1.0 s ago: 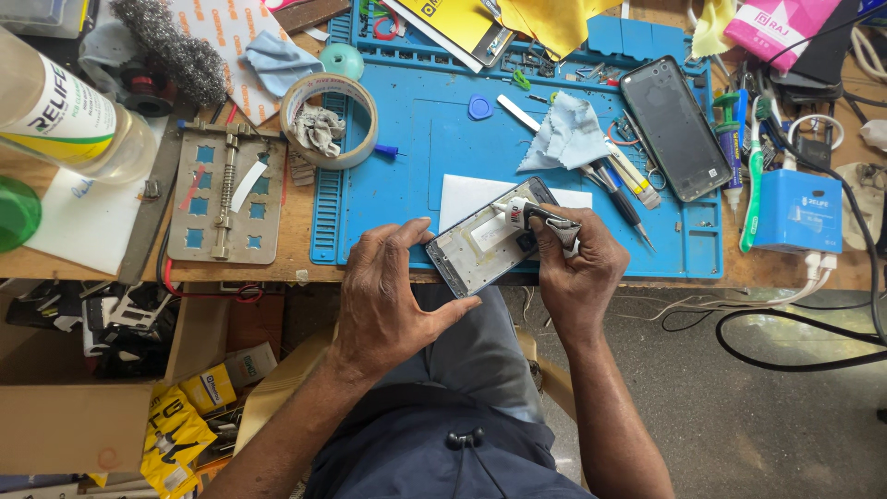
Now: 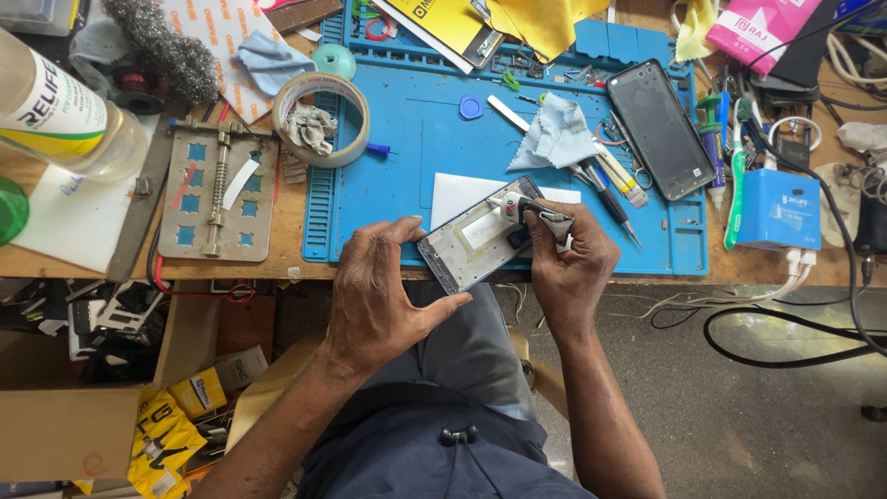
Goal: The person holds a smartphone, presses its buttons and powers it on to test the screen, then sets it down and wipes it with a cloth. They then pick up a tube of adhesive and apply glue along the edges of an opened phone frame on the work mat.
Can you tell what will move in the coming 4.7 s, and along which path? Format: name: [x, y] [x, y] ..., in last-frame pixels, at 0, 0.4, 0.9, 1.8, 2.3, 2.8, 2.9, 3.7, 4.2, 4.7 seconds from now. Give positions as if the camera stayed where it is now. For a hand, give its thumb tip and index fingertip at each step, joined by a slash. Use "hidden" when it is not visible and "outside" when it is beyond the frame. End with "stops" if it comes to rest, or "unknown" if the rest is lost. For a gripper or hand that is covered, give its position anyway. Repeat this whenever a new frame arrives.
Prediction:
adhesive tube: [538, 218] [539, 216] [540, 214] [547, 212] [549, 210] stops
right hand: [527, 214]/[536, 205] [529, 214]/[536, 205] [531, 211]/[538, 204] [537, 208]/[545, 206] [541, 206]/[548, 205] [545, 206]/[551, 204] [547, 206]/[552, 204] [551, 205]/[557, 206] [551, 203]/[559, 202] [545, 209]/[552, 207]

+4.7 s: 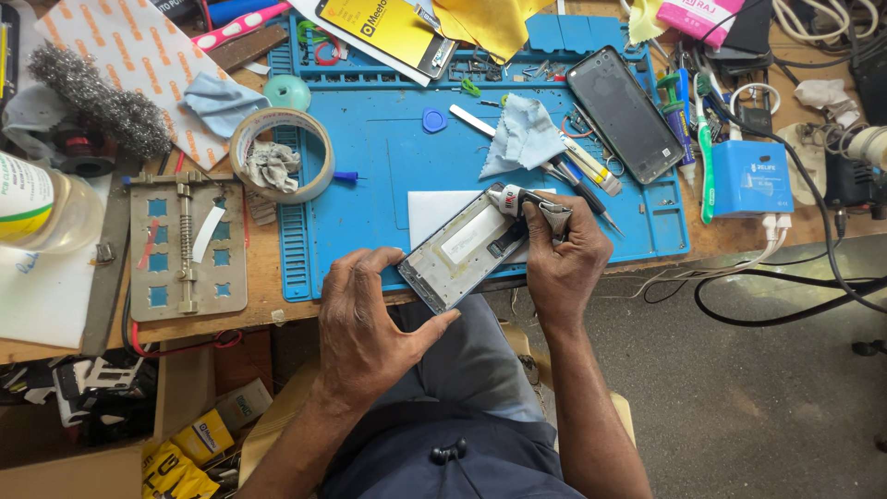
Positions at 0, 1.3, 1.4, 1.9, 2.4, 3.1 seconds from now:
left hand: [450, 317]/[393, 253] [451, 318]/[392, 254] [450, 318]/[392, 253] [449, 320]/[392, 255] [419, 316]/[368, 244] [424, 314]/[370, 241]
right hand: [525, 206]/[532, 203] [529, 203]/[536, 200] [529, 204]/[535, 201] [528, 205]/[536, 202] [543, 202]/[552, 195] [530, 206]/[539, 197]

